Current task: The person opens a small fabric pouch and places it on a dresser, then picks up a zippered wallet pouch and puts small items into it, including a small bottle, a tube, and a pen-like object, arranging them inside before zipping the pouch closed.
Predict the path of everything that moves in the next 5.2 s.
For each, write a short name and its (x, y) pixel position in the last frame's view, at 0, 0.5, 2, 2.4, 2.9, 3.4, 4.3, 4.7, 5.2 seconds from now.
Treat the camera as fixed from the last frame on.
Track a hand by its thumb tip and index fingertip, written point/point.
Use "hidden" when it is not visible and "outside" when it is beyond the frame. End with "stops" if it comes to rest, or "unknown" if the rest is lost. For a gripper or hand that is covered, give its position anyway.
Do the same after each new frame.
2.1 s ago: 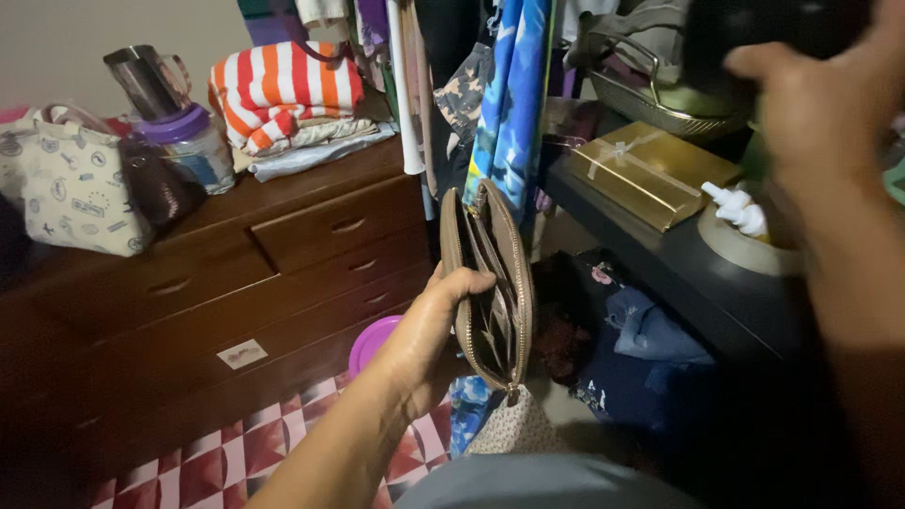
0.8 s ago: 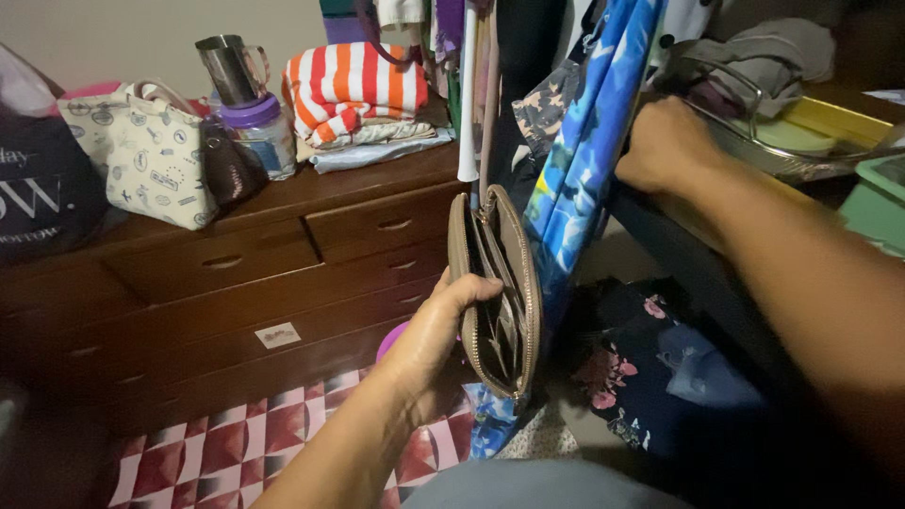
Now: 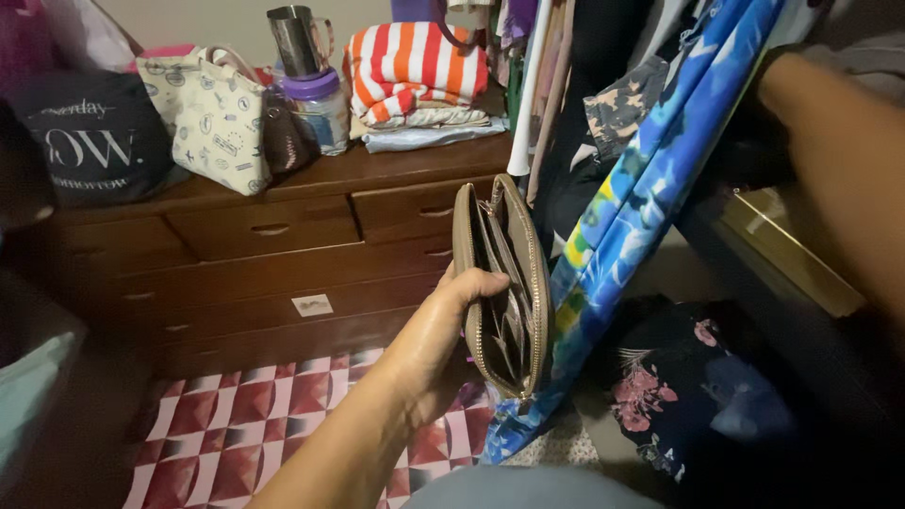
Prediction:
brown zippered wallet pouch: (503, 290) (512, 298) (596, 308) (625, 297) (716, 273) (842, 263) (833, 244) (824, 245) (832, 248)
left hand: (500, 280)/(505, 253) (515, 288)/(513, 257) (603, 295)/(594, 259) (633, 291)/(640, 264) (733, 270)/(734, 236) (873, 291)/(777, 209) (900, 261)/(792, 198) (890, 267)/(778, 194) (903, 276)/(774, 188)
right hand: (652, 109)/(671, 98) (668, 115)/(687, 104) (862, 46)/(844, 30) (898, 115)/(878, 98) outside outside outside (901, 334)/(886, 293) outside

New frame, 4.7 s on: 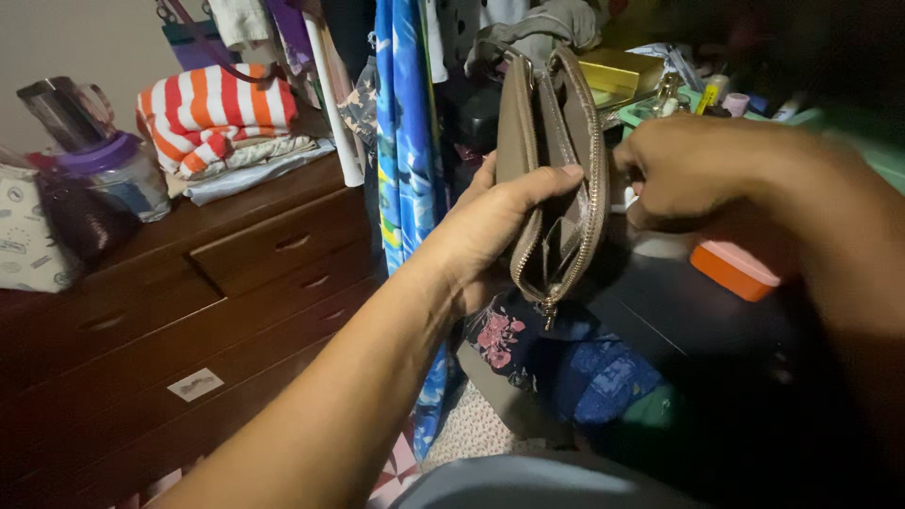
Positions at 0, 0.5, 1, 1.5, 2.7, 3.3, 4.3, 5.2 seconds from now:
brown zippered wallet pouch: (553, 177) (559, 177) (573, 180) (568, 179) (588, 179) (573, 170) (550, 167) (559, 170)
yellow ointment tube with white cap: (665, 151) (671, 78) (588, 124) (588, 182) (584, 191) hidden hidden (551, 196)
yellow ointment tube with white cap: hidden (675, 214) (675, 214) (675, 214) (675, 214) (675, 214) (665, 144) (597, 107)
left hand: (574, 178)/(524, 149) (585, 181)/(521, 145) (596, 181)/(542, 145) (512, 137)/(562, 161) (581, 129)/(589, 149) (588, 143)/(540, 137) (567, 162)/(506, 130) (574, 162)/(557, 134)
right hand: (641, 224)/(629, 199) (715, 54)/(706, 62) (610, 98)/(610, 84) (600, 154)/(598, 135) (656, 114)/(682, 60) (640, 104)/(646, 89) (661, 110)/(664, 111) (570, 114)/(571, 97)

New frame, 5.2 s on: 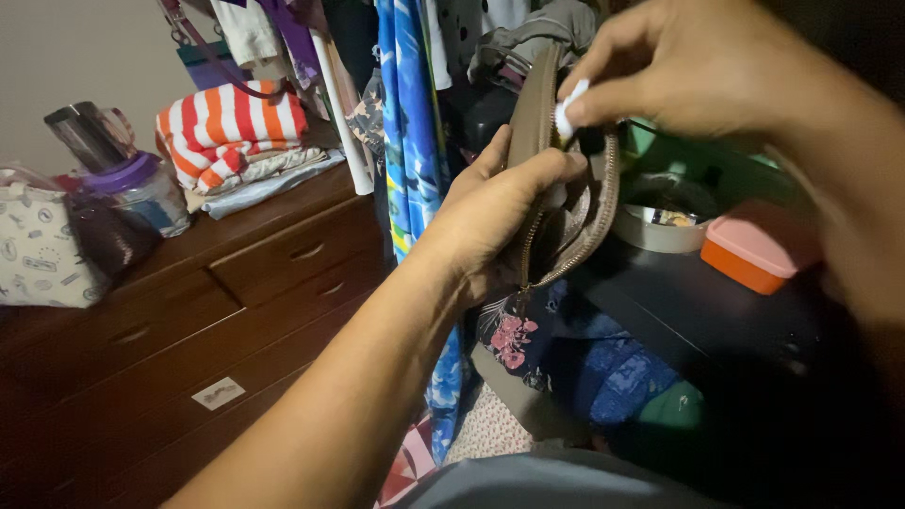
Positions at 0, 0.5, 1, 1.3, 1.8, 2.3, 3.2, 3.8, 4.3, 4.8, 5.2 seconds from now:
yellow ointment tube with white cap: (556, 197) (553, 201) (551, 206) (553, 209) (555, 209) (559, 213) (556, 213) (550, 216) (549, 213) (553, 212) (564, 209)
yellow ointment tube with white cap: (568, 116) (571, 157) (559, 161) (559, 162) (559, 164) (565, 168) (567, 168) (563, 166) hidden hidden hidden
small clear bottle with white cap: (659, 216) (659, 216) (659, 216) (659, 216) (648, 190) (659, 98) (567, 147) hidden hidden hidden hidden
left hand: (577, 162)/(560, 133) (568, 169)/(523, 127) (567, 179)/(502, 137) (574, 177)/(523, 135) (578, 180)/(534, 132) (580, 184)/(544, 134) (577, 189)/(541, 131) (577, 183)/(552, 131) (564, 160)/(549, 135) (568, 161)/(549, 133) (587, 158)/(552, 129)
right hand: (572, 113)/(574, 95) (573, 174)/(578, 141) (663, 111)/(658, 100) (656, 200)/(646, 200) (651, 182)/(649, 179) (696, 74)/(682, 80) (570, 153)/(570, 121) (567, 167)/(549, 135) (562, 157)/(546, 128) (562, 155)/(546, 140) (588, 132)/(568, 109)

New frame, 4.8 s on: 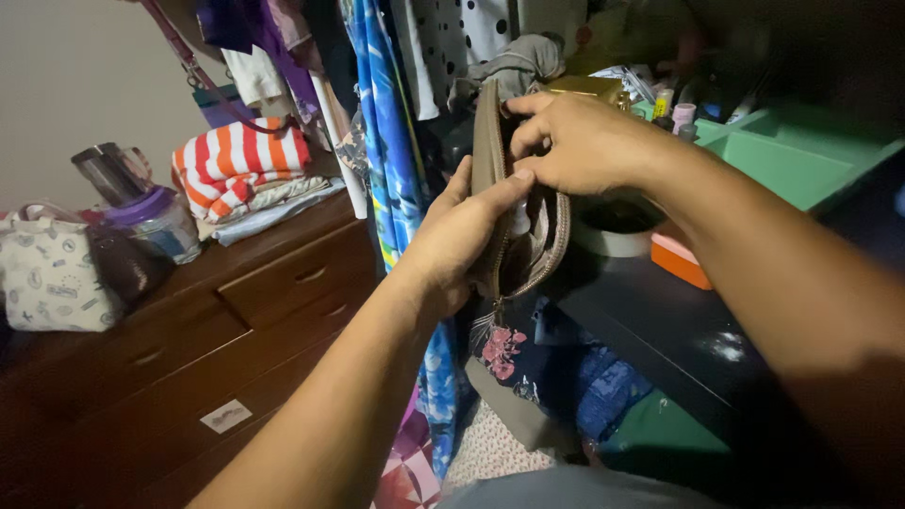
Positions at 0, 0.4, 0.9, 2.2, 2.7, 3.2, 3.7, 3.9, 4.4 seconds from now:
brown zippered wallet pouch: (519, 195) (532, 190) (535, 183) (533, 187) (536, 189) (532, 187) (569, 191) (576, 193) (590, 199)
yellow ointment tube with white cap: (519, 221) (529, 217) (533, 216) (529, 225) (531, 227) (527, 224) (556, 233) (566, 236) (572, 236)
round maroon bottle: hidden hidden hidden hidden hidden (671, 126) (677, 127) (679, 128) (604, 88)
left hand: (526, 174)/(513, 151) (542, 171)/(516, 148) (547, 174)/(481, 154) (536, 181)/(520, 153) (539, 182)/(521, 154) (535, 179)/(525, 149) (573, 187)/(524, 157) (581, 197)/(531, 163) (587, 192)/(558, 156)
right hand: (528, 171)/(514, 159) (548, 150)/(531, 130) (636, 157)/(632, 158) (637, 163)/(626, 156) (628, 184)/(621, 184) (743, 77)/(744, 76) (669, 138)/(682, 108) (683, 106)/(690, 86) (656, 34)/(646, 35)

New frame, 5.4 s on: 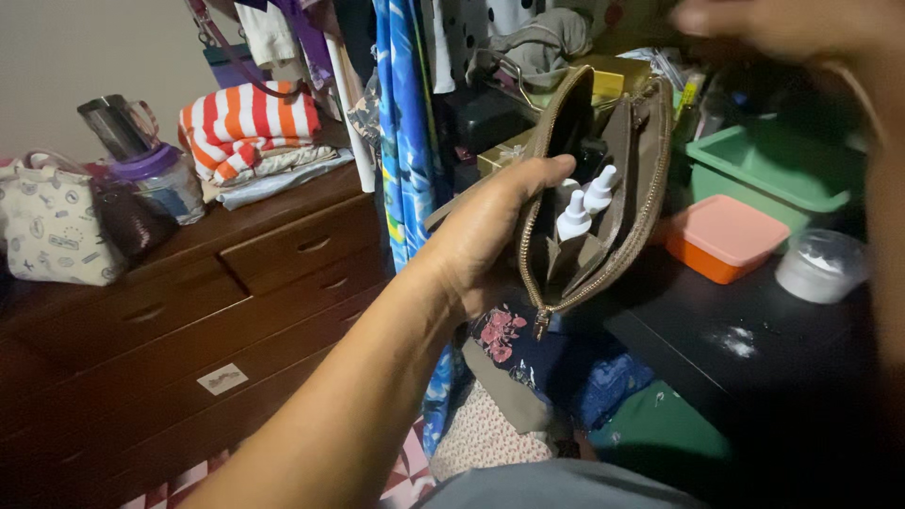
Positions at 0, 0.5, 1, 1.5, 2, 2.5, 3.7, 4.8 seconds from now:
clear bottle with black cap: hidden hidden (718, 94) (602, 126) (598, 162) stops
dark bottle with gold cap: hidden hidden hidden hidden hidden hidden (621, 85) (603, 120)
right hand: (678, 33)/(680, 28) (706, 114)/(759, 101) (718, 74)/(748, 68) (611, 94)/(621, 77) (617, 141)/(614, 119) (725, 90)/(719, 78) (654, 45)/(654, 50) (621, 109)/(619, 86)

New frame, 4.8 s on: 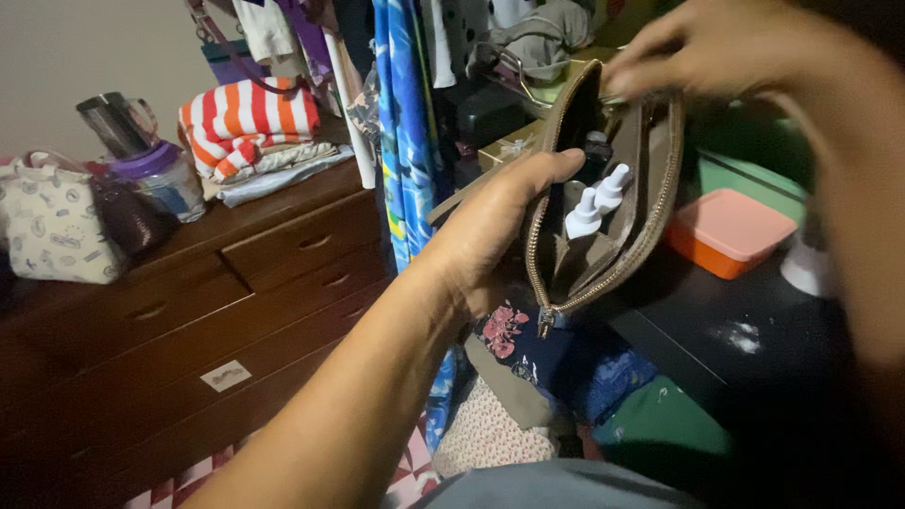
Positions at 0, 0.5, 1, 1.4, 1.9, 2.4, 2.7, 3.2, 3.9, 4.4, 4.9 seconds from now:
light green tube: hidden hidden (668, 8) (584, 124) (540, 212) (533, 210) hidden hidden hidden hidden (533, 215)
dark pen-like cosmetic stick: hidden hidden hidden hidden hidden hidden hidden (605, 59) (552, 153) (547, 192) hidden
left hand: (571, 157)/(594, 184) (571, 156)/(597, 186) (542, 146)/(579, 183) (540, 140)/(576, 183) (536, 138)/(581, 176) (534, 134)/(569, 176) (534, 132)/(568, 173) (534, 127)/(569, 177) (528, 126)/(590, 164) (536, 143)/(580, 169) (545, 145)/(579, 184)
right hand: (628, 99)/(625, 75) (675, 105)/(666, 78) (707, 33)/(696, 15) (615, 95)/(597, 79) (597, 137)/(572, 120) (699, 105)/(698, 81) (713, 62)/(711, 58) (640, 25)/(644, 17) (555, 138)/(563, 115) (543, 171)/(551, 155) (713, 36)/(718, 20)

